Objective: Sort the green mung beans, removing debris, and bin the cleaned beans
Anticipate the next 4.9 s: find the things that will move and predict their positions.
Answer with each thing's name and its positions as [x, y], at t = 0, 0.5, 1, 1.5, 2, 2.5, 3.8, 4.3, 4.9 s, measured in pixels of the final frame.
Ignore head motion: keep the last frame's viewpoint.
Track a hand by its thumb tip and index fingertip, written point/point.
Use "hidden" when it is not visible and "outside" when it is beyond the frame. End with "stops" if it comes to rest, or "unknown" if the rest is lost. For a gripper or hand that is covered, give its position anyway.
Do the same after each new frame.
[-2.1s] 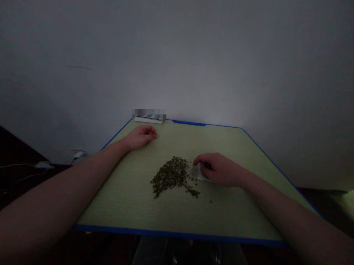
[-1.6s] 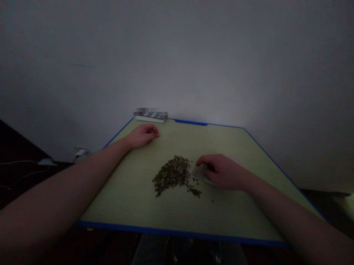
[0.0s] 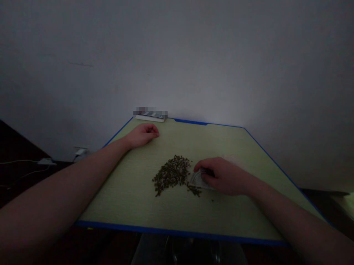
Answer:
clear plastic protractor: [200, 180] [203, 178] [199, 178] [197, 180] [195, 182] [194, 185] [208, 198] [208, 223] [183, 196]
small cluster of mung beans: [195, 191] [195, 191] [195, 191] [195, 191] [194, 193] [195, 197] [200, 206] hidden hidden
right hand: [206, 177]/[195, 174] [209, 175]/[199, 171] [205, 176]/[193, 173] [204, 178]/[192, 175] [201, 179]/[188, 178] [200, 181]/[187, 180] [210, 191]/[202, 191] [212, 219]/[200, 221] [186, 190]/[172, 190]

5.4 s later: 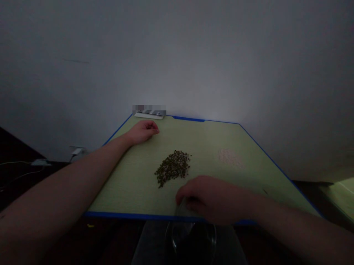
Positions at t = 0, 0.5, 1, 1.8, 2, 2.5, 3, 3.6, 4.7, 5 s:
clear plastic protractor: [187, 211] [212, 186] [205, 160] [198, 163] [197, 163] [197, 165] [198, 168] [198, 169] [200, 182] [203, 203]
right hand: [191, 206]/[176, 209] [213, 179]/[204, 174] [211, 156]/[203, 155] [203, 159]/[194, 158] [201, 159]/[192, 158] [202, 162]/[193, 161] [203, 164]/[193, 162] [203, 165]/[194, 164] [204, 177]/[194, 178] [208, 196]/[194, 198]

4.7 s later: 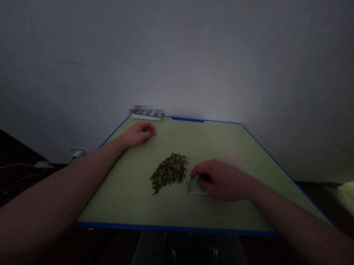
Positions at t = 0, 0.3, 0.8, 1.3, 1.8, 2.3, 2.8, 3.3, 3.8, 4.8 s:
clear plastic protractor: [198, 187] [202, 211] [202, 211] [195, 235] [192, 238] [204, 203] [222, 164] [198, 183] [207, 185] [190, 195]
right hand: [203, 182]/[192, 183] [207, 203]/[192, 205] [206, 202]/[193, 203] [218, 250]/[199, 242] outside/[192, 247] [225, 216]/[205, 208] [228, 167]/[224, 172] [209, 186]/[202, 192] [222, 192]/[210, 190] [202, 202]/[194, 202]

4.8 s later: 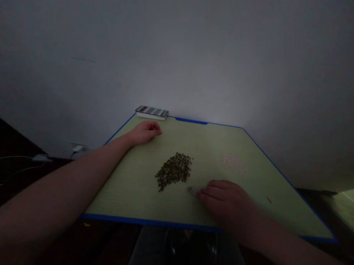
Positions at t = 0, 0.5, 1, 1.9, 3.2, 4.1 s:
clear plastic protractor: [194, 194] [207, 233] [205, 212] [198, 190] [201, 180] [204, 174]
right hand: [205, 201]/[197, 201] [216, 240]/[208, 244] [224, 218]/[208, 217] [209, 199]/[197, 195] [211, 189]/[201, 188] [215, 179]/[205, 176]

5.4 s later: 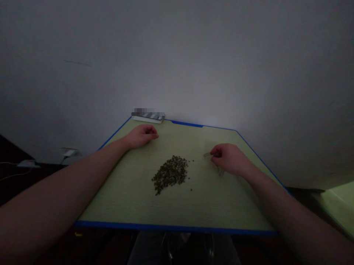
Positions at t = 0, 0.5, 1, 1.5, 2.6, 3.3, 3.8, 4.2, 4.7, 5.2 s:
clear plastic protractor: [213, 161] [218, 157] [194, 153] [196, 158] [198, 166] [196, 165] [195, 165] [195, 172] [196, 171] [192, 177]
right hand: [215, 158]/[211, 157] [217, 156]/[211, 150] [197, 151]/[188, 150] [200, 157]/[193, 155] [204, 164]/[195, 162] [201, 164]/[194, 160] [200, 165]/[191, 161] [201, 170]/[190, 169] [201, 169]/[191, 168] [196, 173]/[185, 173]

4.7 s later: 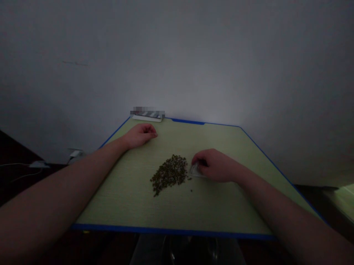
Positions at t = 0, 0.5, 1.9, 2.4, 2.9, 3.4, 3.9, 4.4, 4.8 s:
clear plastic protractor: [197, 171] [193, 176] [191, 181] [188, 186] [191, 206] [200, 218] [200, 221] [200, 222] [190, 220]
right hand: [202, 168]/[192, 167] [197, 173]/[186, 173] [196, 177]/[184, 179] [192, 182]/[180, 184] [197, 200]/[187, 203] [205, 211]/[199, 214] [204, 216]/[195, 218] [206, 221]/[195, 221] [193, 214]/[181, 217]

